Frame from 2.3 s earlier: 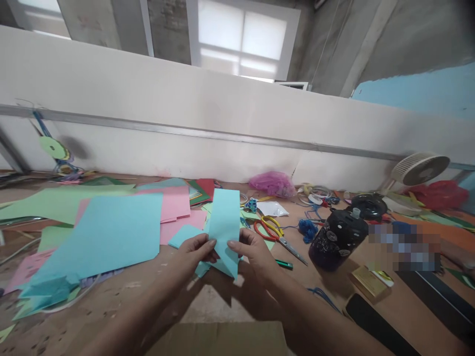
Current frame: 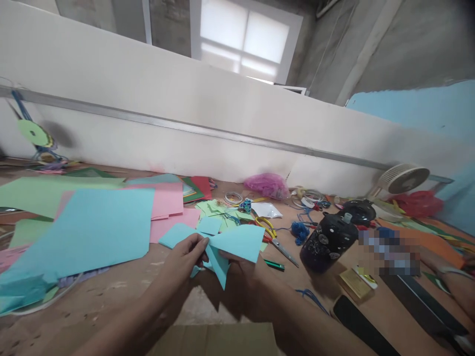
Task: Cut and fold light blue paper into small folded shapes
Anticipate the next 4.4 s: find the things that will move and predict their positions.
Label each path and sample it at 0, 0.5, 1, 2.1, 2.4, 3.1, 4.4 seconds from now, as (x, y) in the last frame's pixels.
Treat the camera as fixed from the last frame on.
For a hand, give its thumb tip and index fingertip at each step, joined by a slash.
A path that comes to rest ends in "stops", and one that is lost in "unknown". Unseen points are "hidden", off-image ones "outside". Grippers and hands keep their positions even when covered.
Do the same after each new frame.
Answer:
light blue folded paper: (229, 248) (227, 247) (220, 238) (232, 243) (232, 243) (227, 239) (217, 280)
left hand: (210, 238)/(204, 255) (211, 238)/(202, 257) (205, 234)/(199, 250) (213, 240)/(209, 257) (214, 241)/(211, 258) (214, 239)/(205, 257) (214, 264)/(198, 279)

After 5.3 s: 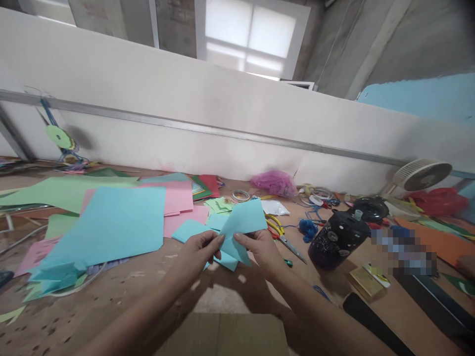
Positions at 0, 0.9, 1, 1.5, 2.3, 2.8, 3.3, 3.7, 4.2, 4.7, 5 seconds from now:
light blue folded paper: (239, 228) (233, 221) (230, 217) (244, 234) (232, 225) (200, 220) (199, 222) (193, 222) (186, 221) stops
small thread snips: (217, 230) (217, 230) (217, 230) (217, 230) (217, 230) (217, 230) (217, 230) (210, 228) (210, 219) (201, 223) (191, 226)
green utility knife: (287, 262) (287, 262) (287, 262) (287, 262) (287, 262) (259, 254) (252, 252) (247, 254) (236, 258) stops
left hand: (225, 234)/(220, 252) (219, 233)/(211, 246) (216, 231)/(210, 244) (217, 242)/(231, 234) (225, 235)/(224, 240) (200, 228)/(199, 230) (195, 233)/(195, 232) (191, 232)/(192, 231) (186, 227)/(186, 230) stops
right hand: (235, 235)/(231, 231) (242, 225)/(239, 229) (242, 225)/(241, 229) (235, 236)/(237, 252) (236, 235)/(237, 241) (272, 256)/(262, 254) (263, 250)/(258, 251) (236, 234)/(230, 234) (244, 237)/(236, 228) (230, 234)/(229, 233) (226, 226)/(222, 235)

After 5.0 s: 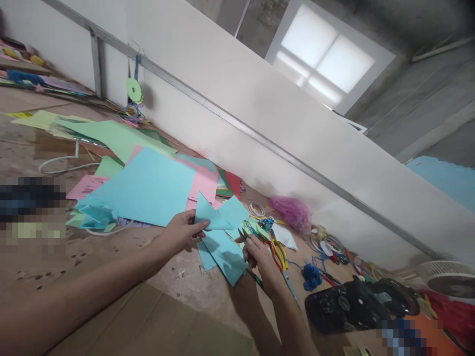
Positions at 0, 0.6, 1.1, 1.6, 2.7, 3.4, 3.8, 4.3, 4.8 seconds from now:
light blue folded paper: (214, 216) (216, 219) (217, 221) (217, 221) (220, 224) (220, 226) (219, 226) (221, 231) (222, 235)
small thread snips: (246, 240) (244, 246) (242, 245) (241, 244) stops
left hand: (212, 222)/(208, 220) (213, 224)/(210, 224) (216, 227)/(212, 225) (216, 227)/(212, 226) (218, 231)/(215, 230) (218, 234)/(215, 233) (218, 233)/(216, 232) (219, 239)/(216, 237) (222, 242)/(218, 241)
right hand: (248, 239)/(238, 244) (247, 237)/(234, 248) (244, 239)/(235, 252) (244, 240)/(235, 252) (243, 240)/(235, 253) (240, 243)/(242, 259) stops

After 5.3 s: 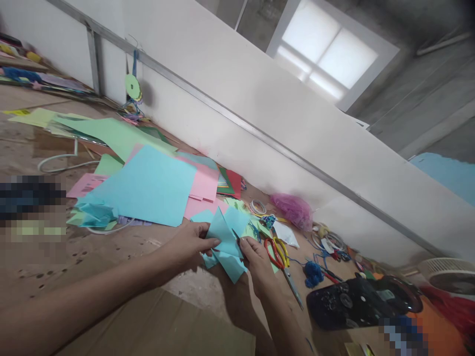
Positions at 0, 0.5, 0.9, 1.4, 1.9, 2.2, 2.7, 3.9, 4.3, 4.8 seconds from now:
light blue folded paper: (222, 233) (221, 227) (229, 250) (234, 247) (236, 244) (235, 245) (236, 247) (238, 253) (237, 237) (239, 237)
small thread snips: (240, 244) (244, 251) (239, 245) (233, 238) (226, 230) (226, 230) hidden hidden hidden hidden
left hand: (222, 242)/(218, 242) (218, 234)/(219, 234) (220, 243)/(235, 235) (226, 238)/(219, 245) (229, 245)/(221, 254) (228, 249)/(218, 258) (226, 237)/(215, 248) (229, 247)/(215, 253) (229, 245)/(221, 255) (232, 246)/(224, 258)
right hand: (242, 240)/(238, 251) (246, 239)/(241, 231) (245, 254)/(237, 251) (249, 247)/(243, 240) (242, 244)/(244, 251) (240, 245)/(241, 250) (235, 255)/(234, 243) (232, 256)/(231, 253) (237, 248)/(238, 249) (239, 245)/(243, 248)

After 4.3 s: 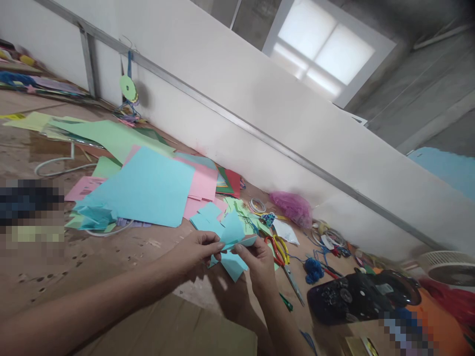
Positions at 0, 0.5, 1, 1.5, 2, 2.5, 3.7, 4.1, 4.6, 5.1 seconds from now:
right hand: (236, 246)/(238, 248) (239, 243)/(242, 247) (238, 244)/(244, 244) (231, 253)/(237, 239) (241, 241)/(245, 245) (243, 240)/(248, 244) (240, 245)/(244, 248) (239, 244)/(245, 250) (234, 247)/(238, 239) (238, 244)/(238, 251)

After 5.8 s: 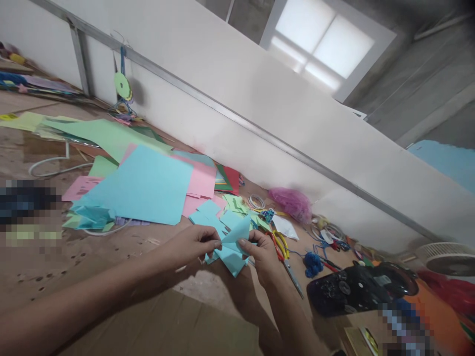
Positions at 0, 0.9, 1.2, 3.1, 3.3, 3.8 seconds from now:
right hand: (239, 241)/(244, 245) (237, 248)/(237, 238) (239, 251)/(241, 242) (241, 247)/(238, 233) (239, 245)/(239, 232) (241, 242)/(243, 232)

